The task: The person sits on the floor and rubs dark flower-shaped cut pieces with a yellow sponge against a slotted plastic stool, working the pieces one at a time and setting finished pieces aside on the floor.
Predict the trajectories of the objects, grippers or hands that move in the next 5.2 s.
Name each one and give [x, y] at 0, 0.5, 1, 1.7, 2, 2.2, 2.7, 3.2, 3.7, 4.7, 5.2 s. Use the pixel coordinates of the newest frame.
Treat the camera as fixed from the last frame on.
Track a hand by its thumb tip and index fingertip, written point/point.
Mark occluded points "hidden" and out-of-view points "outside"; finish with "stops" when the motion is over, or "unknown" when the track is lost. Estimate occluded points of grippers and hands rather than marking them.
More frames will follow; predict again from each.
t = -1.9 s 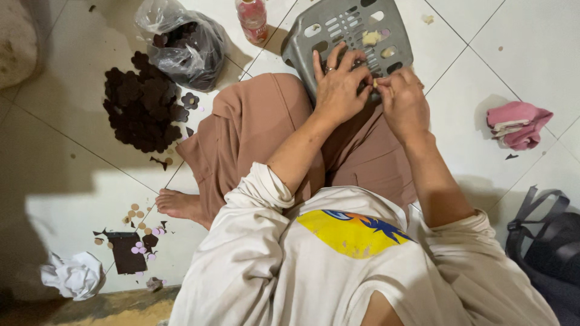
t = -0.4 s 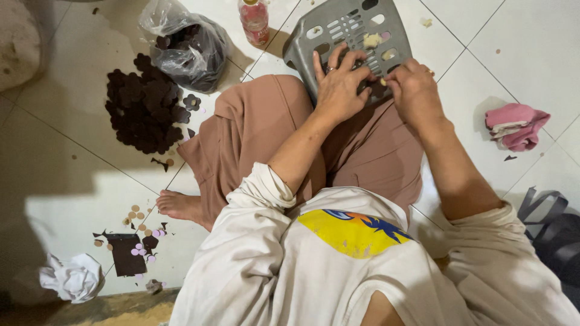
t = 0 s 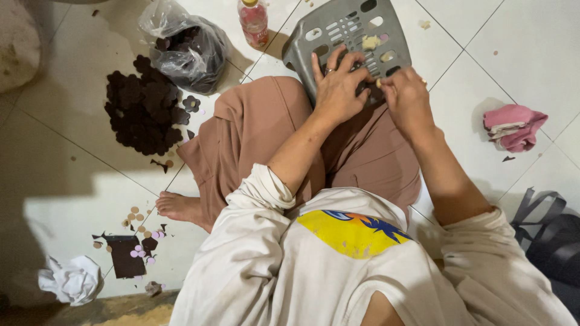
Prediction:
yellow sponge: [379, 82] [381, 81] [379, 74] [382, 75] [391, 74] [379, 84] [399, 73] [413, 77] [410, 68] [413, 69] [494, 136]
dark flower-shaped piece: [374, 92] [376, 93] [379, 88] [376, 91] [380, 89] [377, 94] [379, 83] [404, 29] stops
left hand: [365, 95]/[367, 86] [367, 93]/[365, 76] [367, 91]/[367, 74] [366, 91]/[369, 83] [367, 92]/[369, 85] [366, 91]/[368, 84] [368, 87]/[368, 79] [380, 29]/[383, 24] [228, 139]/[227, 139] [276, 144]/[268, 133] [229, 173]/[220, 154]
right hand: [383, 89]/[384, 83] [384, 88]/[384, 83] [386, 77]/[384, 72] [381, 85]/[383, 80] [392, 81]/[391, 78] [386, 87]/[384, 84] [407, 77]/[409, 74] [424, 73]/[421, 65] [420, 58]/[415, 52] [424, 60]/[416, 49] [502, 127]/[501, 122]

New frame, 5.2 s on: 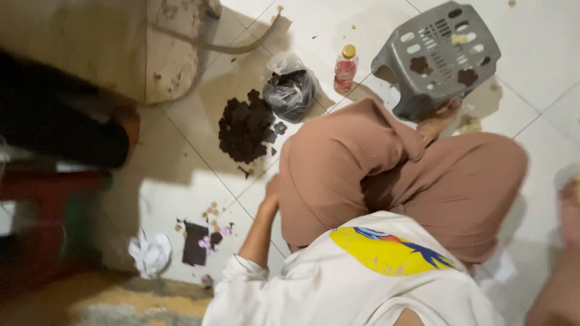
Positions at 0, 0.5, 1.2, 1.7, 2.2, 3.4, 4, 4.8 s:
yellow sponge: [576, 188] [554, 133] [526, 62] [529, 58] [528, 56] [527, 61] [529, 62] [558, 66]
gray slotted plastic stool: [438, 56] [438, 56] [444, 48] [434, 71] [438, 68] stops
dark flower-shaped piece: [468, 77] [468, 77] [468, 77] [468, 77] [468, 77] [355, 74] hidden hidden
dark flower-shaped piece: [420, 65] [420, 65] hidden hidden [405, 88] [348, 81] hidden hidden
left hand: [300, 188]/[295, 172] [291, 158]/[293, 141] [444, 101]/[456, 57] [413, 118]/[433, 82] [405, 93]/[411, 80] [359, 84]/[362, 77] [311, 95]/[279, 49] [284, 61]/[279, 59]

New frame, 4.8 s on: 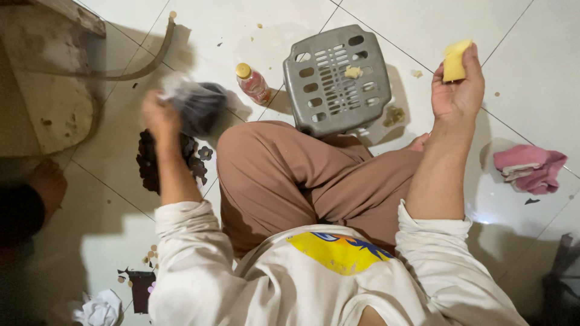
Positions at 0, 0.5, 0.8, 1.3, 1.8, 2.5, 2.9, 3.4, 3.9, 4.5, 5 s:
yellow sponge: [456, 60] [487, 61] [501, 67] [520, 73] [510, 69] [503, 61] [502, 60] [495, 58] [373, 65] [329, 64] [335, 52]
clear plastic bag of dark pieces: [195, 104] [178, 23] [285, 42] [420, 67] [415, 70] [422, 67] [417, 67] [425, 62] stops
left hand: [171, 93]/[165, 91] outside unknown
right hand: [474, 47]/[471, 42] [516, 46]/[505, 44] [535, 49]/[523, 46] [549, 64]/[537, 60] [537, 64]/[524, 60] [527, 52]/[516, 50] [528, 51]/[515, 50] [519, 46]/[508, 44] [373, 61]/[375, 52] [337, 66]/[335, 60] [338, 58]/[337, 57]

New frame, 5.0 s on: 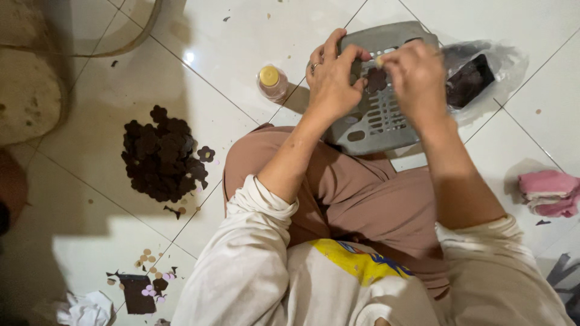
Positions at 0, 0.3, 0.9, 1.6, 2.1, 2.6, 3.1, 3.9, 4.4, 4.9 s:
yellow sponge: [380, 61] [375, 60] [377, 80] [383, 101] [379, 91] [386, 81] [371, 81] [387, 83] [403, 97] [402, 89]
left hand: [361, 85]/[365, 59] [364, 86]/[366, 57] [363, 83]/[367, 65] [364, 84]/[367, 67] [364, 83]/[367, 70] [365, 84]/[369, 73] [365, 86]/[369, 73] [366, 86]/[368, 75] [369, 80]/[375, 71] [381, 92]/[380, 69]
right hand: [382, 68]/[381, 68] [382, 66]/[382, 64] [381, 86]/[384, 82] [378, 101]/[380, 99] [373, 91]/[376, 86] [384, 76]/[387, 70] [369, 93]/[372, 87] [385, 85]/[386, 80] [390, 96]/[396, 95] [394, 97]/[401, 84]

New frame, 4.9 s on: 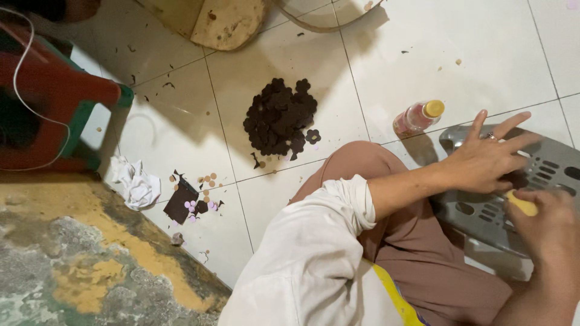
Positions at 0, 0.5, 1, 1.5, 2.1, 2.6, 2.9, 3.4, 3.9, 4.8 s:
yellow sponge: [522, 203] [522, 207] [558, 211] [571, 200] [572, 195] outside outside outside outside outside
plastic bottle with yellow cap: [417, 119] [417, 119] [418, 118] [418, 118] [496, 155] [528, 151] [548, 146] [552, 138] [528, 152] [526, 152]
left hand: [507, 192]/[520, 173] [517, 200]/[511, 188] [450, 123]/[501, 105] [412, 138]/[423, 100] [486, 172]/[531, 149] [514, 164]/[579, 151] [546, 158]/outside outside [515, 169]/[571, 145] [529, 169]/[577, 157]
right hand: [508, 205]/[523, 198] [509, 206]/[521, 203] [544, 204]/[554, 201] [570, 196]/[578, 190] [570, 193]/[577, 185] outside outside outside outside outside

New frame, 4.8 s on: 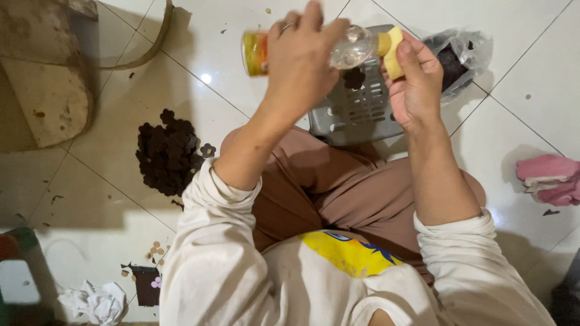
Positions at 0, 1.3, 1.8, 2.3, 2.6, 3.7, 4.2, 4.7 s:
yellow sponge: [393, 53] [385, 53] [394, 53] [372, 68] [365, 71] [367, 67] [360, 69] [367, 73]
plastic bottle with yellow cap: [315, 48] [310, 37] [303, 29] [240, 31] [240, 33] [241, 38] stops
left hand: [332, 59]/[344, 27] [320, 39]/[345, 10] [314, 44]/[302, 5] [257, 33]/[222, 16] [251, 35]/[214, 16] [349, 85]/[346, 47] [348, 84]/[349, 55] [350, 83]/[347, 75]
right hand: [405, 44]/[397, 36] [398, 47]/[392, 38] [405, 45]/[398, 36] [368, 68]/[369, 58] [357, 74]/[360, 61] [370, 70]/[366, 66] [366, 73]/[363, 69] [364, 77]/[367, 66]

